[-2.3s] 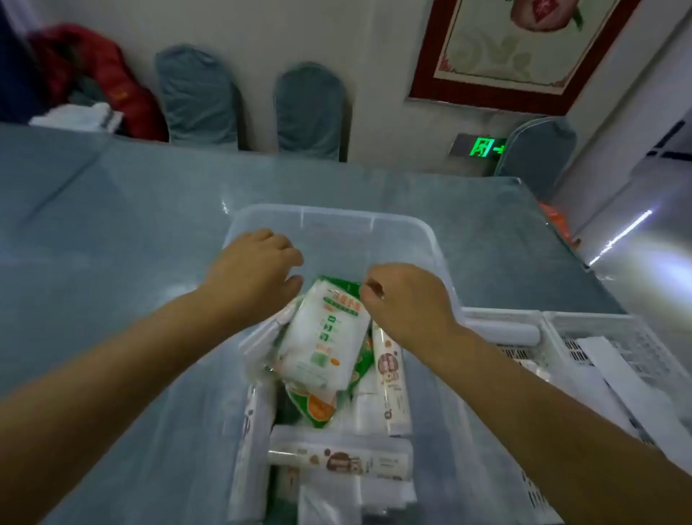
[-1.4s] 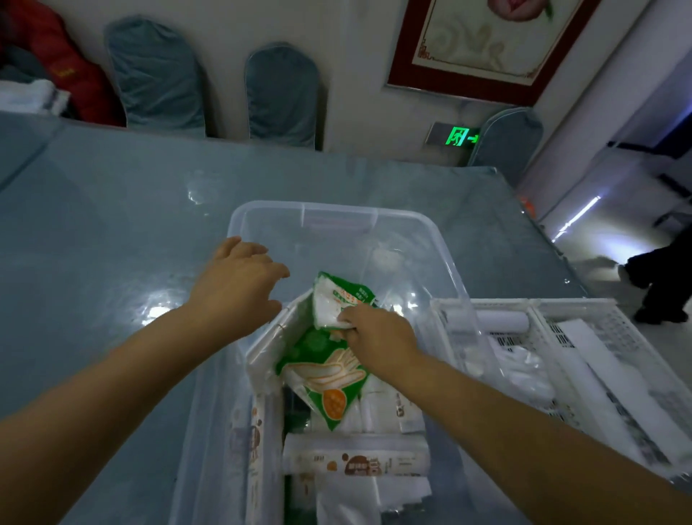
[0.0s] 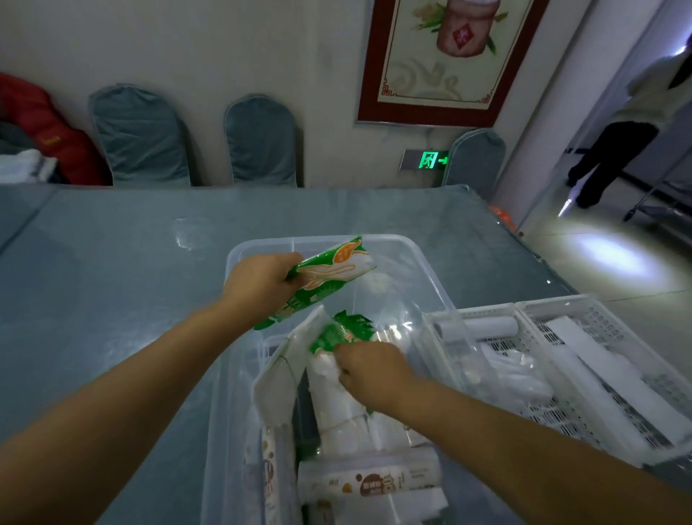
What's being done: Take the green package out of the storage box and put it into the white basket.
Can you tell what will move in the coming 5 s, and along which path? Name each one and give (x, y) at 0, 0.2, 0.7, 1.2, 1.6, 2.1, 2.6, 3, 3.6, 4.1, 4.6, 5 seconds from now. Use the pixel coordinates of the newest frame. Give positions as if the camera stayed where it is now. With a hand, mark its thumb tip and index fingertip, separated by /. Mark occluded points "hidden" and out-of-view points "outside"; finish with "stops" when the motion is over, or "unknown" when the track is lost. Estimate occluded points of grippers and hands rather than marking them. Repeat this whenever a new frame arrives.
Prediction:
green glove package: (316, 281) (311, 271) (377, 261) (481, 250) (601, 262) (574, 240) (507, 242) (471, 237) (491, 257) (490, 268) (481, 297) (470, 311)
green glove package: (342, 336) (360, 347) (463, 376) (541, 375) (666, 352) (603, 286) (530, 283) (491, 273) (510, 295) (505, 299) (498, 327) (493, 338)
plain plastic bag roll: (478, 328) (478, 328) (478, 328) (478, 328) (478, 328) (478, 328) (478, 328) (471, 326) (535, 409) (551, 423) stops
loose clear plastic gloves: (514, 376) (514, 376) (514, 376) (514, 376) (514, 376) (514, 376) (514, 376) (514, 376) (514, 376) (502, 371) (507, 393) (520, 391)
left hand: (304, 272)/(303, 272) (303, 259)/(301, 259) (376, 261)/(378, 264) (498, 263)/(508, 284) (626, 312)/(633, 293) (573, 264)/(570, 257) (514, 264)/(512, 256) (481, 258)/(481, 253) (502, 280)/(502, 269) (499, 285)/(495, 275) (494, 312)/(495, 303) (485, 328)/(487, 317)
right hand: (342, 365)/(345, 363) (383, 337)/(385, 336) (516, 301)/(495, 310) (608, 281)/(593, 264) outside (609, 341)/(596, 316) (565, 346)/(550, 333) (503, 331)/(492, 317) (570, 415)/(556, 397) (522, 364)/(510, 345) (530, 389)/(514, 369) (540, 343)/(536, 335)

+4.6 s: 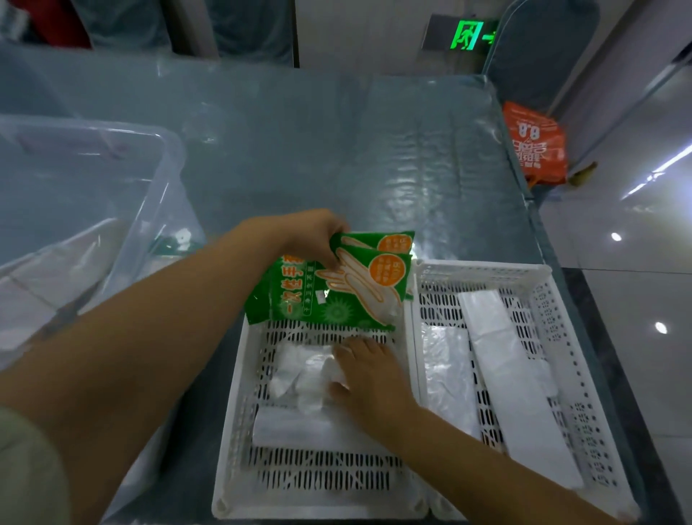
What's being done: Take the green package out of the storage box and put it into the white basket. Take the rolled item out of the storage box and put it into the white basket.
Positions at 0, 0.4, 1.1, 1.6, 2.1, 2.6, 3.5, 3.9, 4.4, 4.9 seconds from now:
green glove package: (355, 242) (345, 258) (327, 249) (332, 250) (331, 257) (317, 256) hidden hidden hidden hidden
green glove package: (330, 290) (319, 303) (326, 296) (325, 299) (327, 306) (328, 306) (318, 325) stops
green glove package: hidden hidden hidden hidden hidden hidden (199, 241) (199, 241) (215, 235) (227, 245)
loose clear plastic gloves: (316, 375) (334, 379) stops
left hand: (333, 269)/(342, 256) (323, 287)/(330, 273) (319, 286)/(292, 243) (332, 289)/(320, 225) (326, 306)/(310, 242) (329, 326)/(323, 264) outside outside outside outside
right hand: (333, 381)/(335, 349) (373, 326)/(369, 315) (382, 320)/(357, 292) (383, 319)/(347, 284) (372, 330)/(344, 291) (369, 269)/(370, 269) outside (11, 261)/(25, 263) (109, 248)/(118, 246) (121, 264)/(139, 258)

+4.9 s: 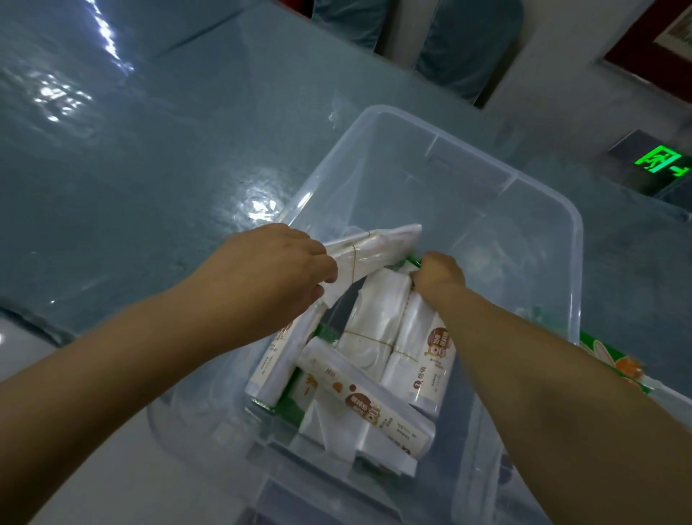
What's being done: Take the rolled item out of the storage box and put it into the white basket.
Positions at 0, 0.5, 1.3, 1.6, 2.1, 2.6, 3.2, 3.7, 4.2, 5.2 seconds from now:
green glove package: (411, 264) (459, 237) (574, 178) (677, 218) (619, 334) (578, 348) (576, 356) (546, 401) (540, 392) (573, 431)
loose clear plastic gloves: (571, 462) (571, 462) (571, 462) (571, 462) (571, 462) (583, 476) (580, 482) (593, 504) (586, 479) (600, 384)
left hand: (335, 278)/(348, 264) (353, 290)/(361, 277) (655, 229)/outside outside outside/(679, 404) (559, 475)/(559, 433) (560, 474)/(556, 447) (553, 511)/(576, 499) (572, 460)/(572, 448) (611, 407)/(612, 364)
right hand: (414, 271)/(422, 270) (483, 235)/(504, 239) outside outside outside outside (686, 389)/outside (622, 411)/(629, 421) (603, 387)/(606, 387) (608, 422)/(608, 388)

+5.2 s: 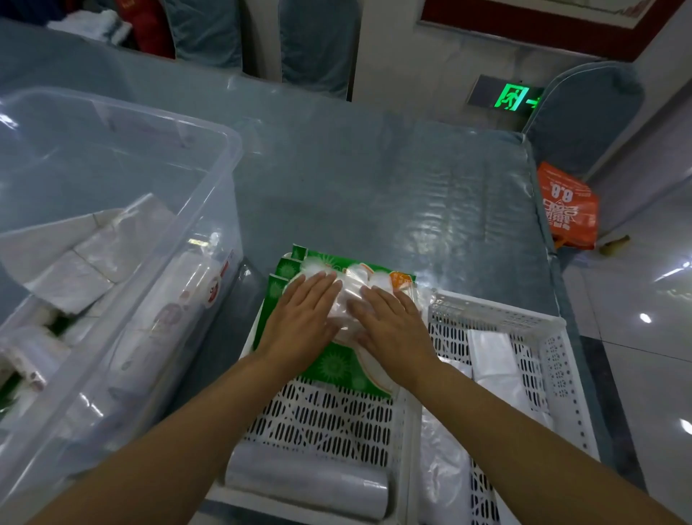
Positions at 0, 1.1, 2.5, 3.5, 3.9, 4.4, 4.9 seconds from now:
white roll with brown label: (38, 357) (38, 357) (44, 369) (264, 302) (311, 403) (301, 428) (323, 438)
white roll with brown label: (154, 315) (154, 315) (154, 315) (151, 304) (79, 194) (216, 287) (317, 362)
left hand: (342, 318)/(337, 276) (318, 288)/(323, 267) outside (145, 300)/(145, 303) (56, 192)/(67, 167) (199, 327)/(218, 244) (305, 390)/(306, 356)
right hand: (356, 335)/(354, 302) (367, 278)/(359, 268) outside/(19, 321) (206, 277)/(245, 241) (282, 423)/(277, 361) (280, 450)/(284, 401) (346, 434)/(347, 434)

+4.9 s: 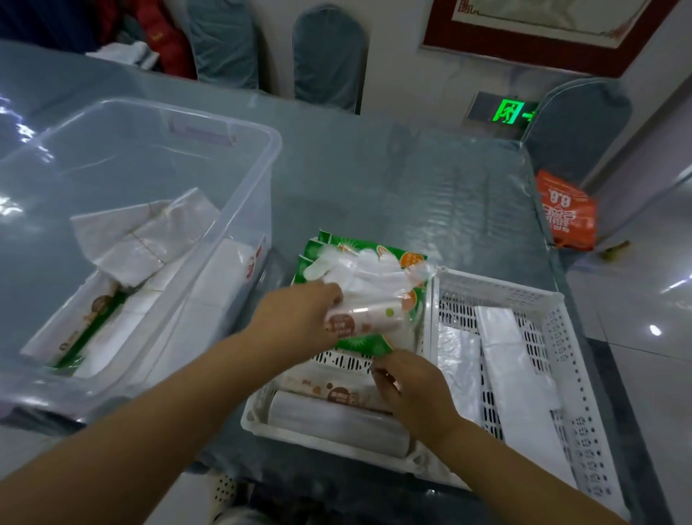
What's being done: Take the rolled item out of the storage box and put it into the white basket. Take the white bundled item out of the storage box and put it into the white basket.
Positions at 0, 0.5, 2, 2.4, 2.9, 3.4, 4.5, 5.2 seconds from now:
white roll with brown label: (346, 318) (361, 360) (369, 360) (357, 356) stops
rubber-banded white bag bundle: (205, 308) (205, 308) (205, 308) (205, 308) (205, 308) (195, 319) (186, 135) (193, 130)
rubber-banded white bag bundle: (130, 325) (130, 325) (130, 325) (130, 325) (130, 325) (130, 325) (127, 313) (142, 288)
left hand: (341, 329)/(341, 304) (344, 356)/(357, 332) (364, 362)/(362, 314) (329, 268)/(338, 248) outside outside/(1, 218) (131, 290)/(161, 288) (126, 260)/(154, 268)
right hand: (374, 374)/(375, 374) (396, 374)/(394, 371) (404, 361)/(396, 346) (380, 287)/(368, 274) (102, 198)/(102, 195) (171, 293)/(162, 292) (156, 137)/(178, 151) (165, 135)/(179, 145)

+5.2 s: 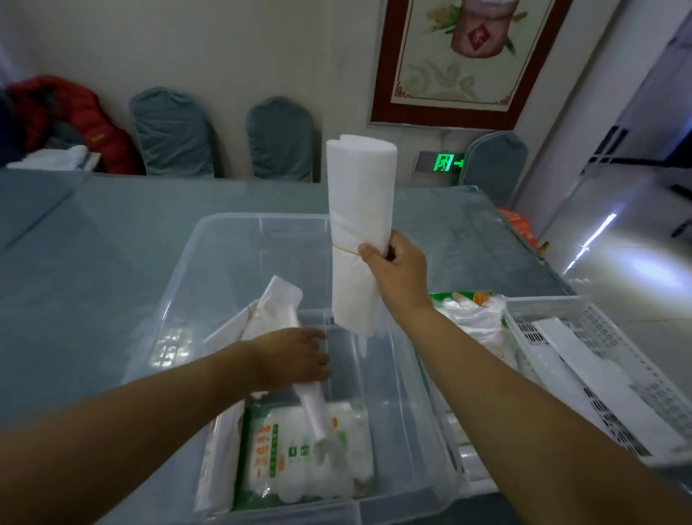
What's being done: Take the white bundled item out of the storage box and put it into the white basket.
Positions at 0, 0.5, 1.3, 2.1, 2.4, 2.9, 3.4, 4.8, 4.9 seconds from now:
rubber-banded white bag bundle: (360, 236) (411, 222) (516, 251) (677, 343) outside outside (609, 365) stops
rubber-banded white bag bundle: (308, 390) (338, 257) (484, 266) (671, 340) outside (683, 359) (601, 357) stops
flat folded white bags: (608, 384) (608, 384) (608, 384) (608, 384) (605, 386) (601, 380) (595, 373) (604, 372) (603, 373)
left hand: (289, 367)/(318, 366) (338, 234)/(341, 202) (489, 214)/(478, 210) (639, 378)/(640, 361) (624, 394)/(652, 389) (632, 388)/(635, 390) (607, 396)/(625, 398) (627, 386)/(636, 351) (626, 386)/(633, 351)
right hand: (361, 246)/(369, 252) (410, 211)/(410, 212) (535, 218)/(527, 231) outside outside outside (632, 360)/(639, 346) (636, 361)/(640, 334) (638, 360)/(641, 334)

